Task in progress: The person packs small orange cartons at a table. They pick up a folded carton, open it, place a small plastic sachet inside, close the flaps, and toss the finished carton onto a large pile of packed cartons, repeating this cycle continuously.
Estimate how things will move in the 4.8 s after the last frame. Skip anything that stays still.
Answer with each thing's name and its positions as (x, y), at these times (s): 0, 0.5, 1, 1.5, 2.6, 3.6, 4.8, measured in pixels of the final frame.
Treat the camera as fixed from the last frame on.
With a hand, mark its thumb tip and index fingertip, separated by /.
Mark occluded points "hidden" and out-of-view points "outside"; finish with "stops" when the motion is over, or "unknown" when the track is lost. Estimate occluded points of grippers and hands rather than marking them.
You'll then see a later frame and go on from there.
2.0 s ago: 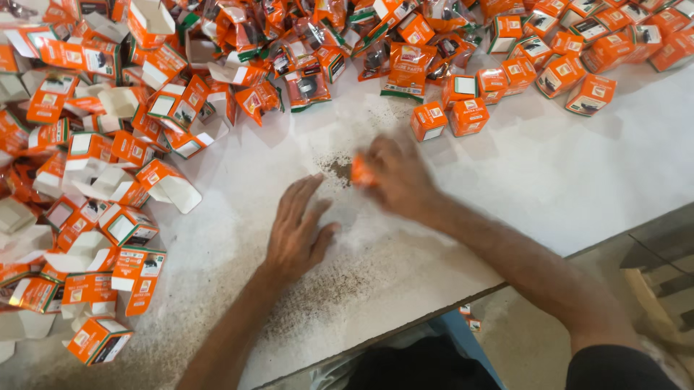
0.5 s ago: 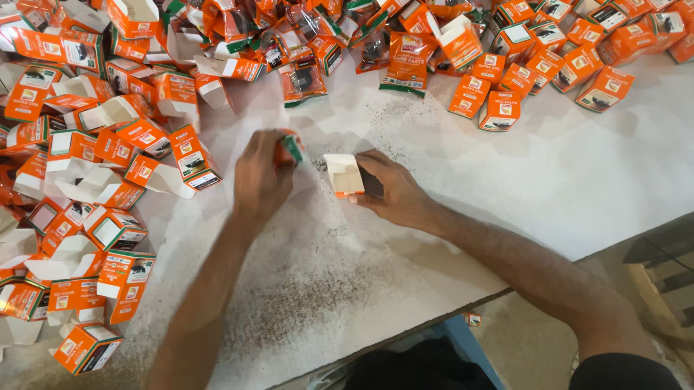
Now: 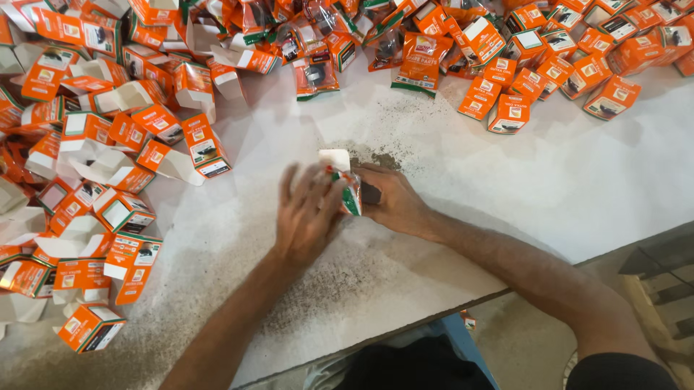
small orange carton: (349, 182) (339, 186) (337, 189) (349, 190) (351, 194) (353, 196) (460, 78)
small orange carton: (205, 146) (205, 146) (205, 146) (205, 146) (205, 146) (205, 146) (371, 159)
left hand: (346, 203)/(344, 179) (335, 187)/(321, 170) (324, 187)/(338, 177) (344, 202)/(346, 180) (343, 209)/(340, 203) (348, 212)/(344, 200) (336, 119)/(339, 89)
right hand: (348, 210)/(344, 177) (346, 214)/(348, 162) (356, 212)/(344, 181) (352, 207)/(362, 176) (354, 210)/(347, 176) (352, 213)/(343, 177) (367, 184)/(382, 124)

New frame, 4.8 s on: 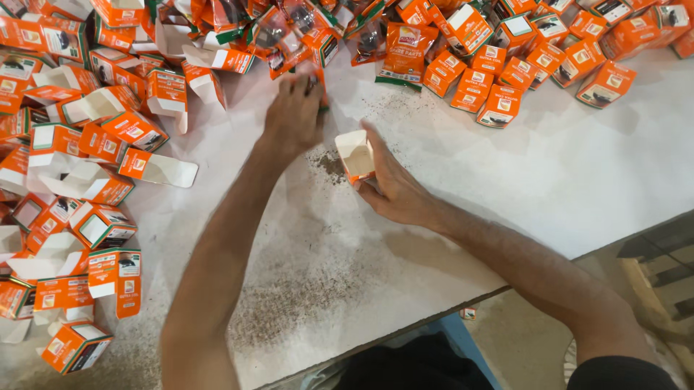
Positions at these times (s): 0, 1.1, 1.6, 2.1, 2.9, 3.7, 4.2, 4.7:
small orange carton: (357, 158) (319, 190) (320, 189) (327, 196) (327, 194) (433, 91) stops
small orange carton: (100, 184) (100, 184) (100, 184) (100, 184) (100, 184) (350, 174) (346, 176) (341, 192)
orange and clear plastic sachet: (307, 82) (318, 193) (317, 192) hidden hidden hidden hidden hidden
orange and clear plastic sachet: hidden (292, 88) (292, 88) (292, 88) (292, 88) (292, 88) (309, 132) (328, 183)
left hand: (322, 117)/(324, 85) (322, 191)/(302, 167) (311, 199)/(319, 183) (324, 209)/(321, 189) (318, 219)/(322, 201) (326, 160)/(330, 141) (306, 147)/(296, 118) (329, 205)/(330, 195)
right hand: (355, 184)/(367, 121) (335, 215)/(325, 168) (338, 210)/(327, 182) (338, 210)/(340, 180) (338, 214)/(322, 191) (357, 183)/(340, 154) (346, 204)/(348, 159) (345, 212)/(342, 171)

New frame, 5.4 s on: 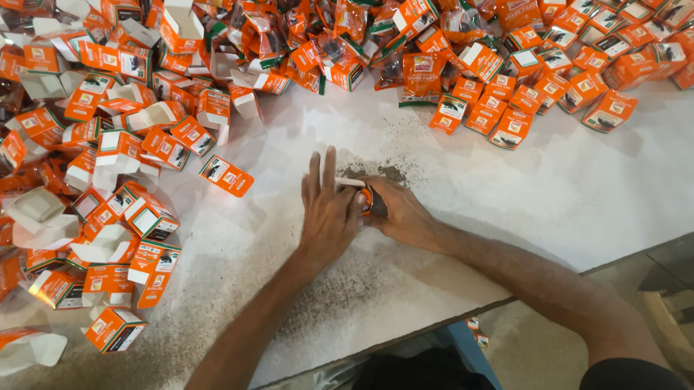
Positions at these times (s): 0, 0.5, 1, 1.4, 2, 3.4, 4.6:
small orange carton: (361, 197) (344, 195) (346, 194) (347, 197) (354, 201) (466, 143) (466, 143)
small orange carton: (227, 175) (227, 175) (227, 175) (227, 175) (227, 175) (366, 180) (352, 188)
orange and clear plastic sachet: (363, 198) (347, 196) (346, 198) (350, 201) hidden hidden hidden
left hand: (361, 198)/(357, 193) (347, 194)/(347, 183) (339, 198)/(350, 186) (342, 190)/(342, 194) (354, 209)/(353, 200) (315, 73)/(316, 28) (353, 219)/(353, 193)
right hand: (358, 221)/(359, 179) (366, 218)/(360, 182) (374, 214)/(358, 182) (363, 218)/(349, 188) (365, 217)/(371, 191) (372, 201)/(373, 161) (364, 215)/(359, 182)

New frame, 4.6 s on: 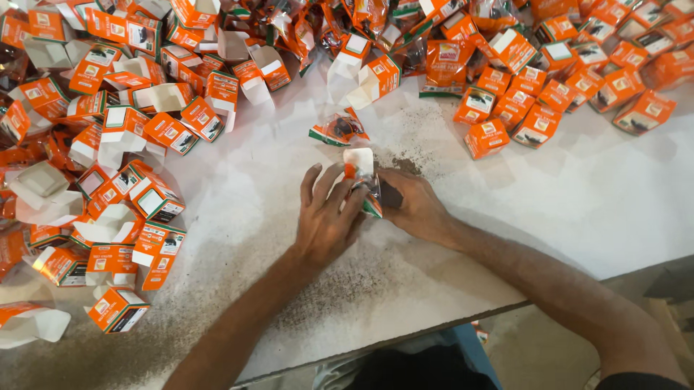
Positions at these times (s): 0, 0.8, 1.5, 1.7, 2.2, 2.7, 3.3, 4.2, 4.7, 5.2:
small orange carton: (364, 179) (358, 184) (365, 194) (365, 190) (367, 182) hidden hidden hidden hidden hidden
small orange carton: (376, 80) (376, 80) (376, 80) (376, 80) (376, 80) (376, 80) (396, 66) (394, 171) (388, 170) (378, 168)
small orange carton: (537, 125) (537, 125) (537, 125) (537, 125) (537, 125) (615, 145) (618, 150) stops
orange and clear plastic sachet: (339, 130) (339, 130) (339, 130) (339, 130) (339, 130) (346, 129) (378, 182) (358, 178) (380, 173) (374, 170)
left hand: (363, 210)/(365, 183) (357, 186)/(357, 174) (365, 207)/(365, 185) (362, 201)/(360, 186) (354, 217)/(354, 193) (333, 157)/(328, 115) (385, 86)/(377, 56) (347, 196)/(354, 170) (378, 190)/(376, 168) (373, 165)/(368, 156)
right hand: (374, 207)/(371, 172) (372, 211)/(363, 181) (368, 207)/(381, 174) (370, 208)/(380, 175) (368, 201)/(365, 153) (504, 105)/(537, 56) (395, 195)/(426, 110) (388, 195)/(393, 157) (381, 203)/(385, 170) (386, 198)/(391, 146)

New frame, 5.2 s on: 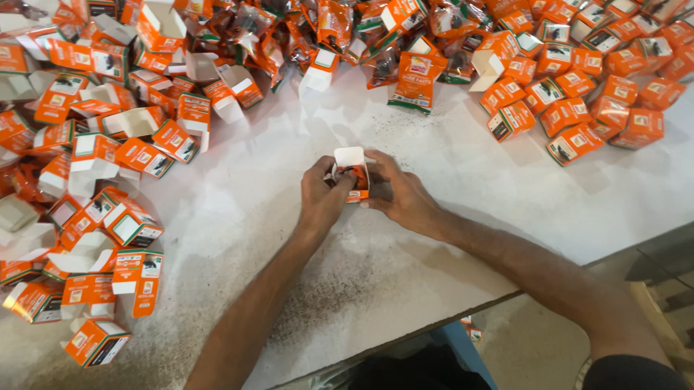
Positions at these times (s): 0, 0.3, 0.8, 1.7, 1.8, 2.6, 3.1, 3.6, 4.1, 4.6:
small orange carton: (351, 178) (351, 178) (351, 182) (359, 186) (360, 185) (479, 87) stops
small orange carton: (321, 68) (321, 68) (321, 68) (321, 68) (321, 68) (365, 148) (369, 164) (352, 180) (359, 176) (351, 184)
orange and clear plastic sachet: hidden hidden hidden hidden hidden hidden (291, 77) (299, 159) (355, 173) (356, 189)
left hand: (350, 174)/(345, 165) (349, 187)/(348, 175) (349, 176)/(348, 170) (353, 195)/(351, 185) (356, 201)/(353, 190) (343, 128)/(354, 116) (301, 86)/(299, 48) (312, 185)/(299, 159) (352, 189)/(347, 186) (352, 186)/(353, 178)
right hand: (365, 206)/(366, 154) (367, 203)/(355, 168) (365, 205)/(357, 177) (360, 205)/(374, 176) (358, 203)/(372, 172) (377, 167)/(384, 119) (367, 182)/(373, 145) (358, 208)/(358, 172) (359, 204)/(363, 176) (356, 210)/(354, 169)

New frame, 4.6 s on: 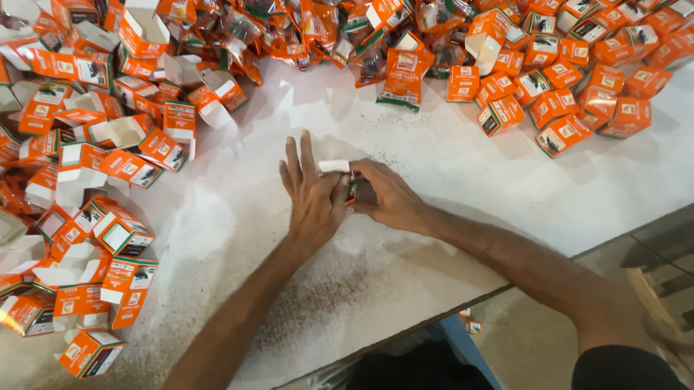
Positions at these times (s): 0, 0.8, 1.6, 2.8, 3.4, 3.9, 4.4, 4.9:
small orange carton: (343, 184) (337, 183) (346, 188) (451, 100) stops
small orange carton: (208, 105) (208, 105) (208, 105) (207, 102) (359, 159) (357, 165) (346, 190) (338, 182)
orange and clear plastic sachet: hidden hidden hidden hidden hidden (278, 130) (343, 190) (341, 190)
left hand: (344, 186)/(345, 178) (324, 181)/(333, 179) (345, 196)/(343, 188) (237, 111)/(217, 93) (315, 75)/(318, 36) (281, 142)/(274, 130) (343, 216)/(344, 196) (345, 193)/(341, 184)
right hand: (349, 209)/(345, 169) (354, 205)/(342, 180) (354, 203)/(359, 170) (375, 173)/(382, 130) (356, 182)/(362, 142) (358, 188)/(355, 143) (353, 217)/(346, 184) (347, 214)/(340, 179)

